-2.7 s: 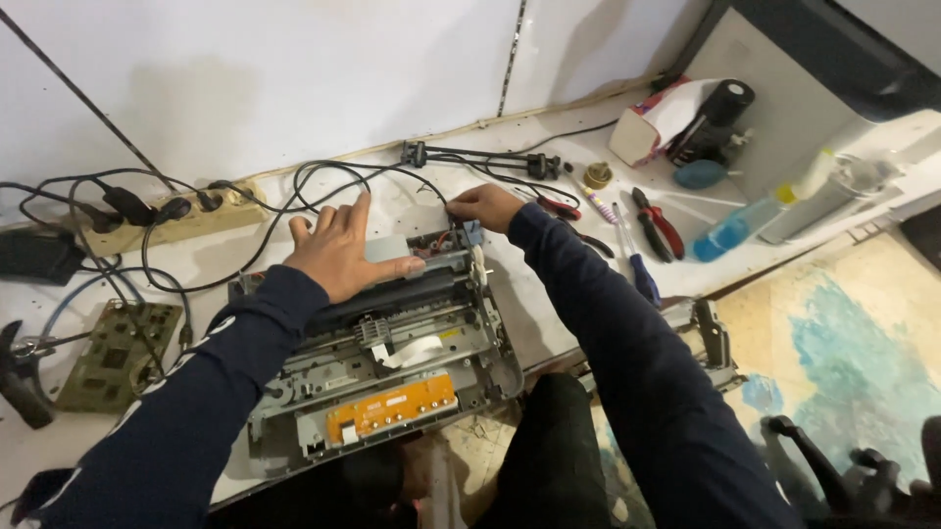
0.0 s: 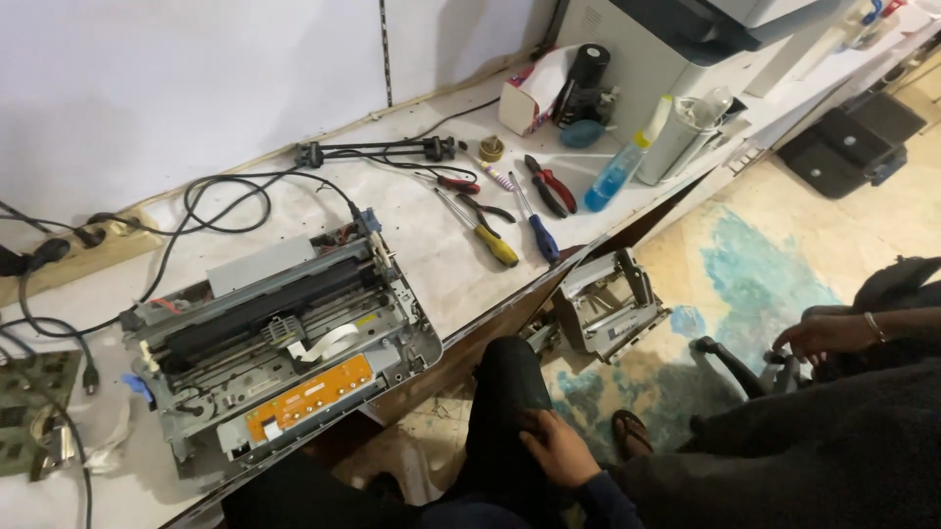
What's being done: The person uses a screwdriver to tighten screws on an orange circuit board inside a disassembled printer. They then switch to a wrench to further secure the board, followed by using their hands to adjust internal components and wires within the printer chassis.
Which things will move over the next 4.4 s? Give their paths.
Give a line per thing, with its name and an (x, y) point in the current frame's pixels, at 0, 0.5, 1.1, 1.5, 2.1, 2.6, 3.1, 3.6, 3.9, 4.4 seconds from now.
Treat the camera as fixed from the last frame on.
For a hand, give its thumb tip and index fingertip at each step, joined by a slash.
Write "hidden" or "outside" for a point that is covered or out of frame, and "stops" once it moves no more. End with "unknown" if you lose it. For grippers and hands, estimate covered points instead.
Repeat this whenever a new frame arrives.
right hand: (521, 435)/(526, 414) (516, 435)/(521, 419) (512, 403)/(526, 365) (496, 416)/(503, 394) (451, 394)/(478, 330) (421, 363)/(429, 311) (423, 358)/(429, 310) (423, 359)/(426, 313) (412, 345)/(369, 304) (414, 362)/(418, 318)

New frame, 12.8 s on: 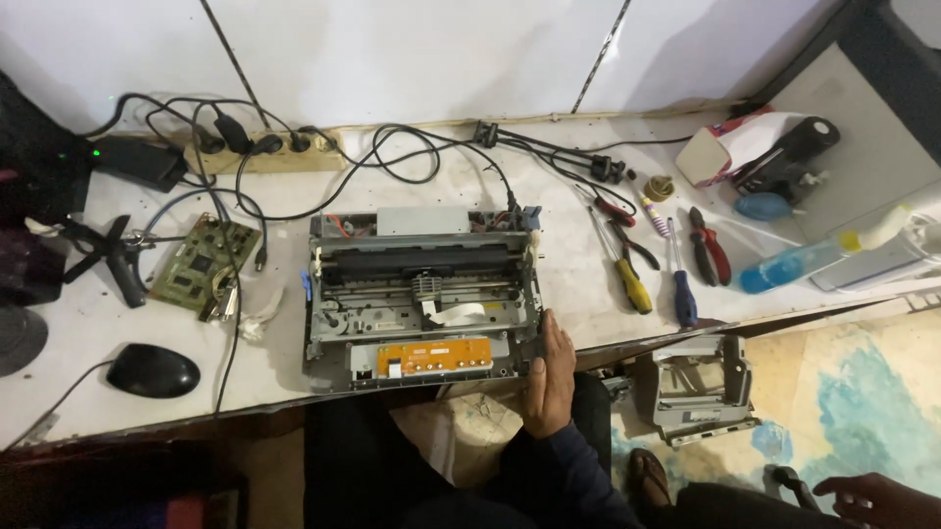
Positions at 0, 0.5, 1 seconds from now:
right hand: (540, 363)/(549, 318) (551, 370)/(570, 327) (627, 438)/(663, 399)

